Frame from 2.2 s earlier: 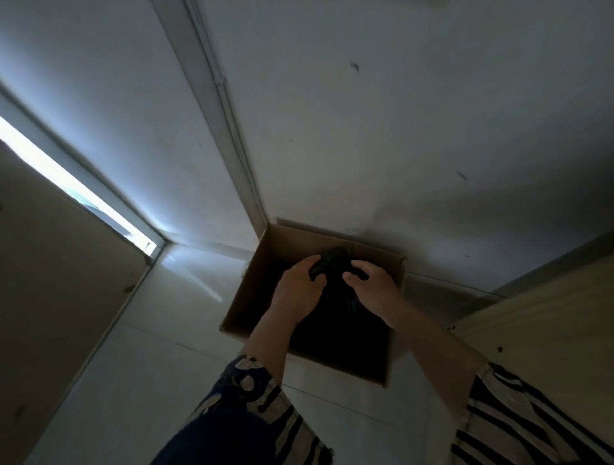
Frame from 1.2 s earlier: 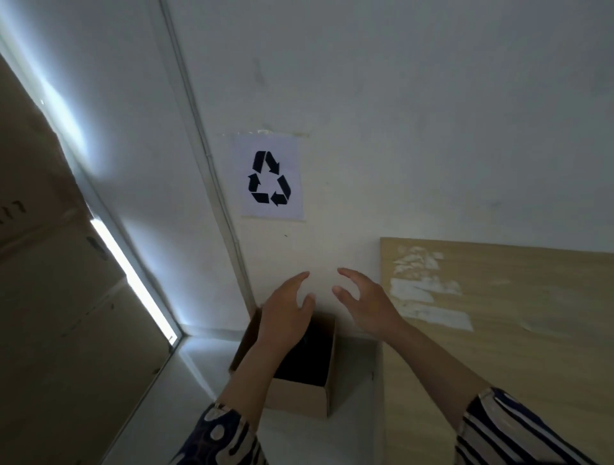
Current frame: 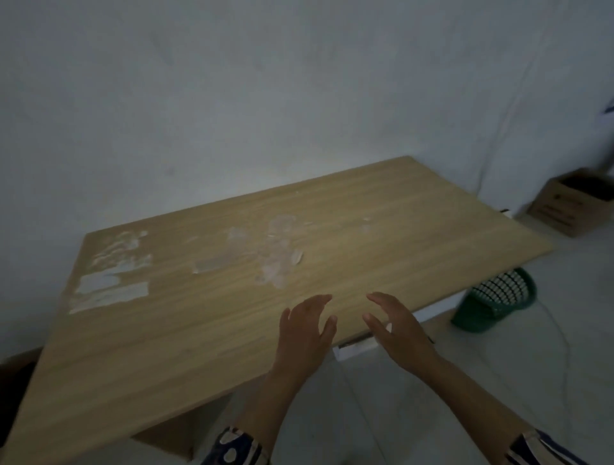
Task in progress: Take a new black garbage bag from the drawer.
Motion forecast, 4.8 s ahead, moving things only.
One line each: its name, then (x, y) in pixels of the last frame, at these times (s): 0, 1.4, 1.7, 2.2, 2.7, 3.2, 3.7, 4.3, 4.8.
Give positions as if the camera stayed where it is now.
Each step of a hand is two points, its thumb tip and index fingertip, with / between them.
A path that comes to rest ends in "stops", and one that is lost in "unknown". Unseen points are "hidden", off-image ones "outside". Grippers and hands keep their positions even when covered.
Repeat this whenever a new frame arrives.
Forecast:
white desk drawer: hidden hidden hidden hidden (467, 267) (469, 276) (508, 311) (514, 320) (507, 318)
left hand: (335, 317)/(332, 291) (481, 275)/(460, 261) (494, 271)/(457, 262) (473, 272)/(443, 262) (487, 278)/(453, 255) (487, 283)/(458, 252) (476, 274)/(453, 251) (474, 297)/(453, 282) (479, 291)/(450, 297)
right hand: (364, 311)/(365, 290) (517, 283)/(494, 272) (502, 298)/(485, 285) (467, 290)/(456, 272) (451, 274)/(446, 265) (459, 279)/(459, 278) (496, 324)/(496, 322) (498, 334)/(507, 333) (491, 332)/(502, 331)

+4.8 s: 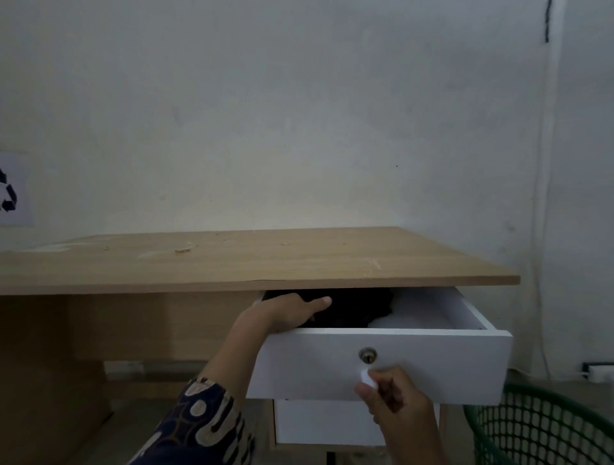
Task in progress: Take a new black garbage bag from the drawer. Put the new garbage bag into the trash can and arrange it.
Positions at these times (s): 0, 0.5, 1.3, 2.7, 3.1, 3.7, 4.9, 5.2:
white desk drawer: (379, 362) (377, 360) (377, 361) (366, 317) (368, 312) (341, 315) stops
new black garbage bag: (347, 307) (339, 308) (340, 311) (329, 255) (328, 255) (351, 282) (479, 435) (533, 424)
left hand: (332, 296)/(314, 322) (314, 289)/(298, 312) (337, 288)/(319, 317) (332, 279)/(305, 255) (332, 278)/(306, 255) (341, 309)/(322, 299) (452, 397)/(436, 407) (492, 404)/(489, 402)
right hand: (350, 389)/(361, 386) (357, 392)/(362, 391) (355, 390)/(364, 390) (352, 321)/(355, 322) (349, 309)/(353, 308) (433, 305)/(415, 307) (476, 423)/(490, 394) (536, 435)/(562, 391)

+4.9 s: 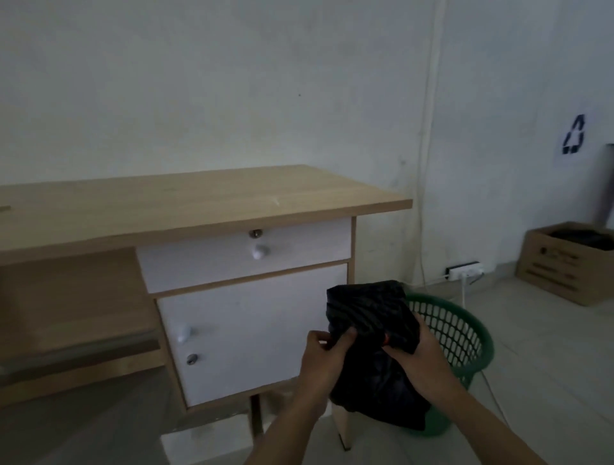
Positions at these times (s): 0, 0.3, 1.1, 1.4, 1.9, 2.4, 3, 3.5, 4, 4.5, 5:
new black garbage bag: (376, 350) (417, 326) (439, 302) (440, 304) (432, 291) (427, 301) (433, 304) (431, 320) (409, 311) (421, 319) (432, 313)
left hand: (354, 324)/(340, 335) (387, 319)/(384, 318) (420, 282)/(414, 272) (416, 288)/(413, 273) (386, 288)/(399, 285) (410, 283)/(385, 285) (385, 310)/(377, 294) (390, 299)/(397, 298) (367, 299)/(356, 305) (385, 305)/(374, 308) (428, 317)/(425, 325)
right hand: (374, 341)/(385, 313) (419, 336)/(437, 296) (442, 280)/(451, 283) (444, 272)/(456, 277) (434, 267)/(446, 266) (431, 274)/(437, 275) (464, 277)/(462, 275) (424, 295)/(416, 291) (411, 283)/(416, 282) (431, 289)/(428, 294) (453, 307)/(440, 308)

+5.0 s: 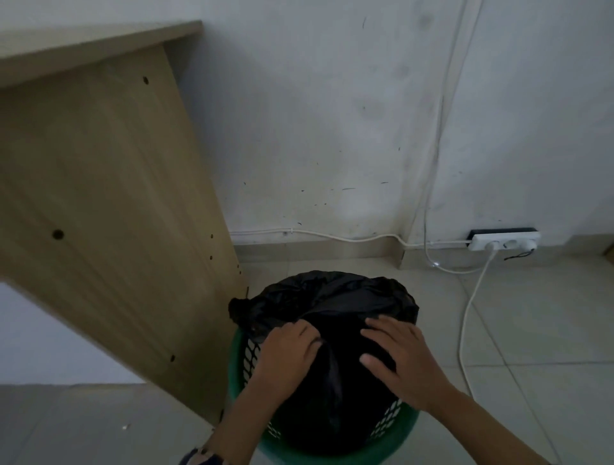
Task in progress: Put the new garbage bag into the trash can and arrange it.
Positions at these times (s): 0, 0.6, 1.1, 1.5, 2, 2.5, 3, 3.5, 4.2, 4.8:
new black garbage bag: (331, 340) (339, 354) (332, 355) (321, 374) (322, 379) (332, 366) (334, 375) (334, 388) (336, 392) (327, 381)
left hand: (320, 346)/(316, 354) (308, 391)/(302, 323) (327, 434)/(335, 374) outside (234, 411)/(226, 401) (241, 398)/(242, 392) (284, 460)/(242, 429) outside/(264, 445) outside outside
right hand: (358, 351)/(357, 332) (359, 369)/(364, 366) (351, 439)/(337, 417) (374, 459)/(385, 420) (411, 381)/(419, 364) (435, 358)/(435, 397) (405, 426)/(421, 398) outside/(411, 425) outside/(422, 437) outside

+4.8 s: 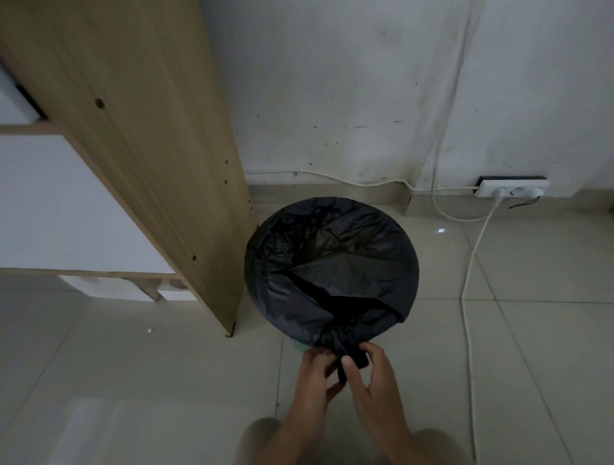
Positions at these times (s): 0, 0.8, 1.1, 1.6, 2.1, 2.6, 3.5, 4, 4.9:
left hand: (335, 352)/(343, 349) (322, 345)/(348, 347) (326, 348)/(350, 347) (350, 358)/(345, 361) (349, 350)/(348, 363) (346, 327)/(336, 314) (348, 326)/(331, 346) (350, 321)/(335, 340) (360, 324)/(343, 330)
right hand: (341, 353)/(350, 346) (358, 353)/(363, 354) (343, 361)/(343, 352) (351, 353)/(349, 359) (339, 364)/(348, 355) (353, 350)/(346, 353) (348, 355)/(350, 344) (368, 338)/(354, 331) (373, 320)/(371, 324)

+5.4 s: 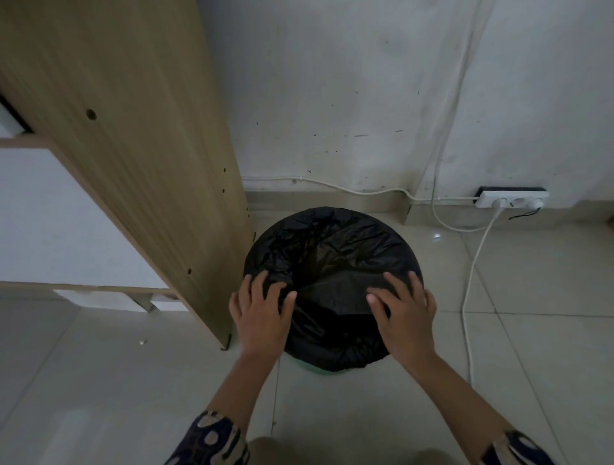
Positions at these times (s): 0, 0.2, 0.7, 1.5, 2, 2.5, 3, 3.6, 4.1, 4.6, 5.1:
left hand: (292, 287)/(285, 290) (285, 295)/(282, 298) (261, 287)/(261, 299) (261, 263)/(256, 277) (257, 252)/(258, 262) (271, 217)/(268, 227) (280, 217)/(283, 231) (293, 212)/(296, 221) (284, 205)/(283, 222) (260, 242)/(257, 271) (238, 243)/(250, 274)
right hand: (368, 293)/(367, 294) (371, 300)/(372, 304) (413, 281)/(424, 283) (404, 265)/(416, 263) (401, 244)/(395, 246) (378, 219)/(379, 218) (371, 215)/(367, 227) (351, 209)/(350, 218) (358, 208)/(359, 211) (390, 244)/(387, 260) (399, 248)/(408, 255)

